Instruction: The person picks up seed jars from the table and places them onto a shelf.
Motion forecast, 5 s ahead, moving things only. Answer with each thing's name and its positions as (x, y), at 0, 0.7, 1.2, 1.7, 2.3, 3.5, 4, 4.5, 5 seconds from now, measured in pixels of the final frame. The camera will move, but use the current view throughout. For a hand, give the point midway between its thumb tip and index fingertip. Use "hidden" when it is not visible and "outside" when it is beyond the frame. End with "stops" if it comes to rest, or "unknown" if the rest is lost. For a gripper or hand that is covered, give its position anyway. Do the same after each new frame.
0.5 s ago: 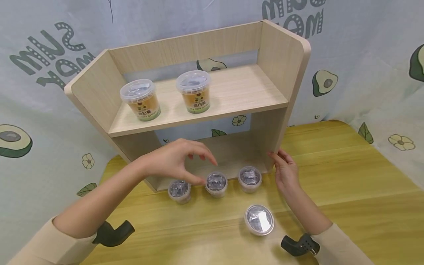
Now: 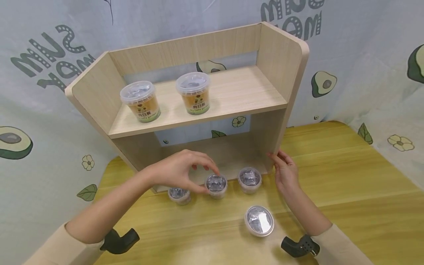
left hand: (222, 186) (230, 207) (237, 217) (242, 218) (259, 220) (281, 232) stops

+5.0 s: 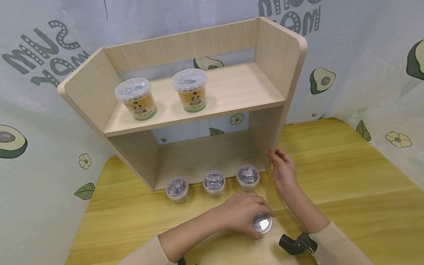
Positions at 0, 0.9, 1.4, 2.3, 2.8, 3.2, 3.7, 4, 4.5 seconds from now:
clear-lidded plastic seed jar: (259, 220) (259, 219) (255, 212) (251, 198) (248, 187) (248, 188) (251, 183) (251, 176) (251, 165)
left hand: (276, 229) (276, 229) (273, 220) (269, 208) (266, 196) (267, 195) (269, 189) (270, 183) (269, 171)

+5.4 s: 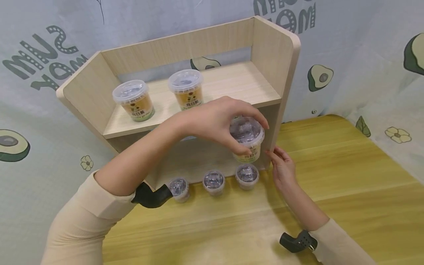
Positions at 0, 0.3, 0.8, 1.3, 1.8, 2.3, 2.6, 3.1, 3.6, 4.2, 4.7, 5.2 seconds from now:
clear-lidded plastic seed jar: (246, 138) (245, 130) (242, 104) (240, 94) (239, 79) stops
left hand: (267, 140) (265, 132) (260, 102) (258, 89) (258, 74) (258, 75) (259, 77) (264, 73) (264, 64) (262, 63) (252, 72) (247, 86)

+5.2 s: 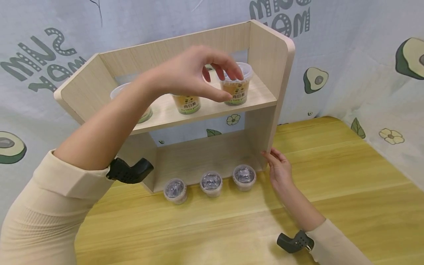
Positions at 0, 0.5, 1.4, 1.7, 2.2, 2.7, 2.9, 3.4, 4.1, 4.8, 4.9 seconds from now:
left hand: (243, 89) (241, 103) (242, 138) (241, 149) (242, 165) (248, 184) (248, 188) (247, 198) (245, 204) (249, 199) (251, 196)

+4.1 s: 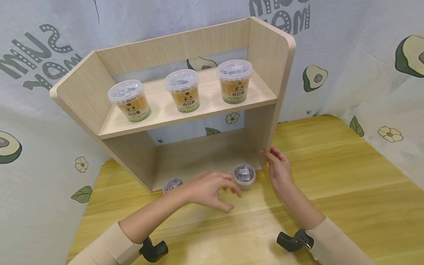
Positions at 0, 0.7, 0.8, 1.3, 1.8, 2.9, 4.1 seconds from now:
left hand: (245, 204) (249, 198) (251, 195) (256, 189) (259, 182) (261, 179) (259, 173)

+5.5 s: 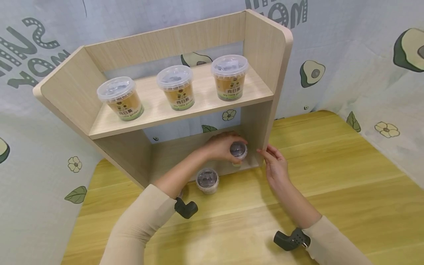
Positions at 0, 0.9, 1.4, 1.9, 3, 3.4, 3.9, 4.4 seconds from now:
left hand: (252, 154) (250, 156) (250, 156) (251, 154) (249, 157) (246, 166) (248, 183) (244, 182)

